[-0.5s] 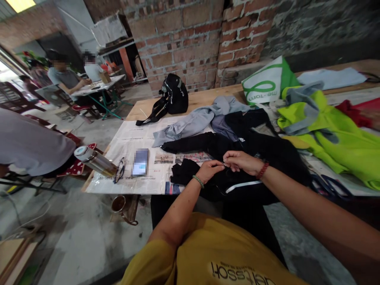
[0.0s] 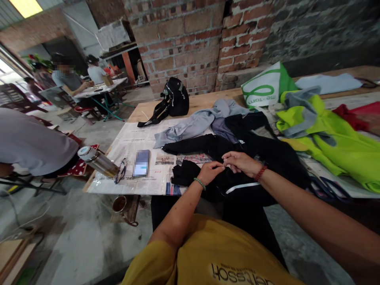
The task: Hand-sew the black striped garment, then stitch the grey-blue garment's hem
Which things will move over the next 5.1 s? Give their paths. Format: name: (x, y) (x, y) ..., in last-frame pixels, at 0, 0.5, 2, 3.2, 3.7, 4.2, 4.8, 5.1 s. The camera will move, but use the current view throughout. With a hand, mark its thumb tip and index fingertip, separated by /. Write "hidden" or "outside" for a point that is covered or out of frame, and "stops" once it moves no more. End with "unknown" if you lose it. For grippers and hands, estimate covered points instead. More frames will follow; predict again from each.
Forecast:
black garment with white stripe: (245, 177) (243, 178) (249, 164) (255, 171) (252, 174) (248, 171) (231, 175) (240, 172)
sewing needle with thread: (225, 165) (224, 162) (228, 174) (222, 164) (221, 163) (219, 162) (220, 156) (243, 138)
left hand: (224, 167)/(225, 168) (225, 168)/(226, 168) (219, 163)/(218, 164) stops
right hand: (223, 161)/(223, 159) (221, 157)/(229, 163) (227, 177)/(226, 179) (223, 166)/(221, 164) (223, 164)/(221, 163) (220, 162)/(219, 162) (232, 144)/(230, 145) (255, 129)/(259, 130)

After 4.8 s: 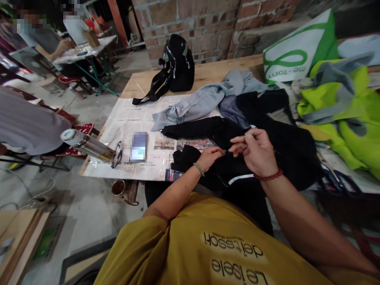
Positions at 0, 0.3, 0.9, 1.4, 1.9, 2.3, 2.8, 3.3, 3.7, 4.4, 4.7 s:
black garment with white stripe: (239, 166) (250, 164) (253, 163) (252, 163) (264, 165) stops
sewing needle with thread: (230, 146) (263, 124) (336, 87) (298, 120) (227, 157) (227, 156) (227, 155) (226, 155) (227, 155) stops
left hand: (226, 153)/(225, 154) (227, 153)/(225, 154) (227, 153)/(224, 154) (226, 153)/(225, 152) (225, 154)/(225, 151) (224, 154)/(226, 153) (224, 154)/(224, 145) (223, 153)/(224, 146) (224, 155)/(229, 148) (226, 156)/(234, 145) (227, 157)/(233, 144)
right hand: (248, 133)/(245, 134) (283, 114)/(288, 114) (373, 78)/(366, 70) (321, 100)/(314, 98) (230, 160)/(228, 164) (229, 159)/(227, 163) (229, 157)/(225, 159) stops

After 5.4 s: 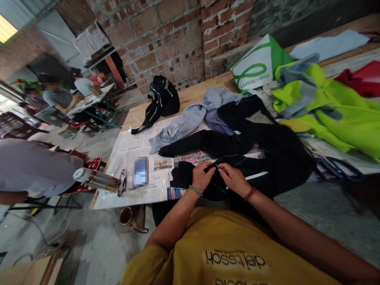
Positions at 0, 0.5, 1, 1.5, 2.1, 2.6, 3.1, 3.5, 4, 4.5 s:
black garment with white stripe: (251, 168) (248, 168) (247, 168) (249, 166) (230, 176) (230, 176) (236, 172) (239, 170) stops
sewing needle with thread: (217, 165) (216, 166) (216, 166) (211, 162) (213, 161) (214, 159) (218, 143) (234, 123) (254, 107) (254, 109)
right hand: (219, 169)/(216, 169) (219, 169)/(217, 169) (219, 168)/(218, 165) (212, 161)/(212, 164) (213, 155)/(215, 156) (212, 154)/(215, 154) (219, 136)/(222, 137) (240, 119)/(237, 117) (263, 102)/(260, 97) (263, 107)/(259, 103)

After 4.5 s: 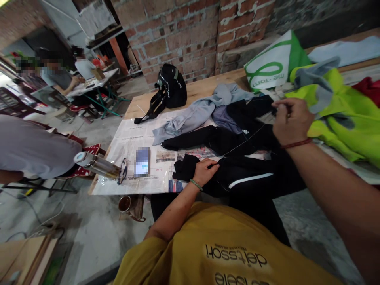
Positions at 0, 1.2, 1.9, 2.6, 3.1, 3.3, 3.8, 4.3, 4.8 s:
black garment with white stripe: (246, 169) (236, 172) (240, 171) (238, 172) (237, 175) (238, 175) (240, 173) (236, 176) (234, 176)
sewing needle with thread: (274, 106) (233, 147) (235, 146) (232, 145) (217, 159) (216, 160) (214, 157) stops
left hand: (219, 164)/(219, 165) (220, 165)/(221, 166) (208, 161)/(211, 161) (213, 162)/(213, 163) stops
right hand: (284, 105)/(280, 101) (235, 146)/(233, 146) (237, 145)/(234, 145) (235, 146)/(230, 144) (223, 159)/(216, 161) (224, 159)/(216, 161) (218, 157)/(212, 156) (214, 155)/(215, 157) (213, 153)/(219, 160)

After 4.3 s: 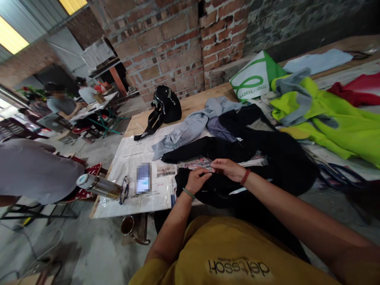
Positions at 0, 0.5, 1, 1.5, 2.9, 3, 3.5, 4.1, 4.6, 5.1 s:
black garment with white stripe: (235, 184) (234, 185) (233, 185) (232, 186) (248, 175) (249, 175) (249, 175) (248, 175) (239, 181) (243, 177)
sewing needle with thread: (212, 168) (213, 167) (213, 167) (212, 169) (207, 170) (208, 170) (210, 169) (209, 168) (224, 146) (280, 131)
right hand: (210, 166)/(213, 167) (210, 164)/(216, 169) (209, 164)/(216, 170) (210, 168)/(213, 173) (209, 173)/(207, 172) (208, 173)/(208, 173) (212, 169)/(211, 171) (211, 167)/(213, 172) (229, 143)/(226, 144) (299, 120)/(296, 120)

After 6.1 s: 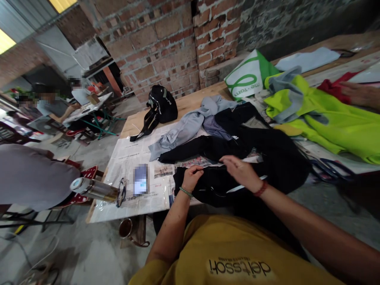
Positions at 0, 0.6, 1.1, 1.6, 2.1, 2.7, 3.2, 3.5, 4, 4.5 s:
black garment with white stripe: (233, 182) (247, 172) (247, 173) (245, 173) (245, 172) (253, 170) (229, 184) (229, 184) (225, 183) (231, 178)
sewing needle with thread: (220, 160) (209, 172) (209, 172) (208, 172) (210, 172) (215, 165) (205, 166) (206, 165) (209, 163) (214, 156)
right hand: (225, 161)/(221, 162) (211, 175)/(209, 178) (211, 174)/(211, 177) (210, 175)/(209, 175) (210, 175)/(210, 177) (216, 165)/(215, 168) (203, 166)/(206, 172) (206, 166)/(207, 167) (209, 158)/(211, 160) (215, 145)/(219, 147)

